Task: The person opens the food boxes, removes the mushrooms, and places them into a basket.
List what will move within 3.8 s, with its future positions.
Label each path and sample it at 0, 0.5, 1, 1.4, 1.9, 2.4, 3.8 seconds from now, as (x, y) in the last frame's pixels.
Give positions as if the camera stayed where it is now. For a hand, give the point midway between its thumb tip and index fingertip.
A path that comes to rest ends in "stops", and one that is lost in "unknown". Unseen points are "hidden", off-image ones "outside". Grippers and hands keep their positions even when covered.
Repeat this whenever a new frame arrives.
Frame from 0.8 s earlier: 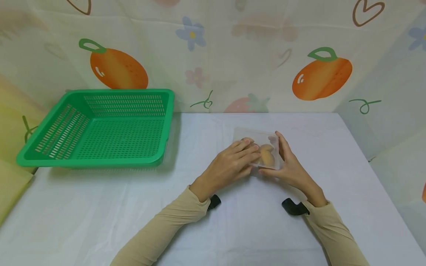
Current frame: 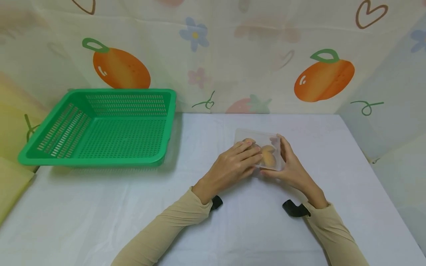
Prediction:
left hand: (254, 161) (253, 157) (255, 162) (255, 161) (255, 161) (251, 153) (235, 137)

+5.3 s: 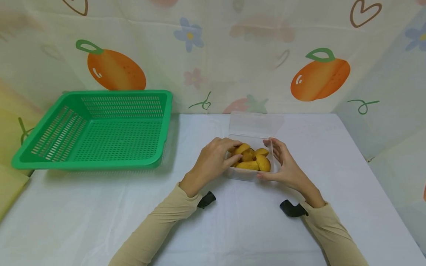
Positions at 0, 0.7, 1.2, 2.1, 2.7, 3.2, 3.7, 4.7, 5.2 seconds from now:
yellow-brown mushroom: (246, 152) (240, 149) (235, 149) (232, 150) (223, 143) (193, 136) (169, 132) (140, 133) (141, 137)
left hand: (238, 151) (229, 141) (225, 143) (227, 150) (218, 143) (189, 137) (165, 132) (136, 132) (135, 135)

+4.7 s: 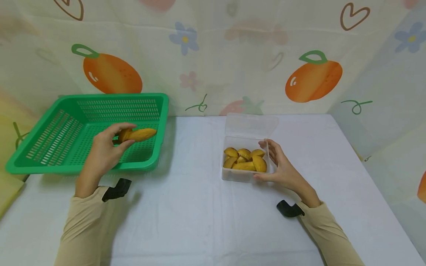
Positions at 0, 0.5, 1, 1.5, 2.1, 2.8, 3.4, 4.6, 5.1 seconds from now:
yellow-brown mushroom: (136, 135) (137, 139) (137, 142) (136, 146) stops
left hand: (133, 134) (131, 137) (132, 139) (135, 140) (137, 136) (149, 136) (168, 143) (218, 154) (240, 156)

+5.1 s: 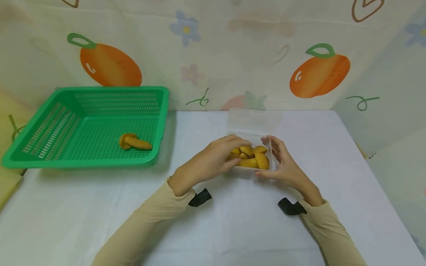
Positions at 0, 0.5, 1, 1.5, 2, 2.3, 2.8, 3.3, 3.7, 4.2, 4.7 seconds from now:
yellow-brown mushroom: (254, 162) (254, 162) (255, 162) (255, 160) (254, 150) (252, 147) (238, 146) (223, 144) (209, 138) (184, 132) (155, 126)
left hand: (242, 153) (253, 156) (256, 160) (257, 157) (256, 147) (252, 143) (239, 143) (223, 140) (208, 135) (183, 129) (157, 123)

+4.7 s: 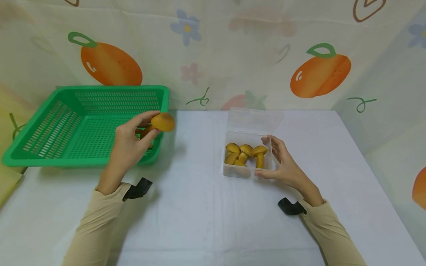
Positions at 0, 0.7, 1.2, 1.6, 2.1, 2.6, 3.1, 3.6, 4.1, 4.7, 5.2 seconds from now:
yellow-brown mushroom: (156, 126) (133, 126) (119, 127) (118, 131) (123, 141) (131, 153) stops
left hand: (157, 122) (134, 120) (119, 122) (118, 127) (111, 125) (125, 123) (144, 127) (159, 133) (174, 138) (201, 148) (217, 149)

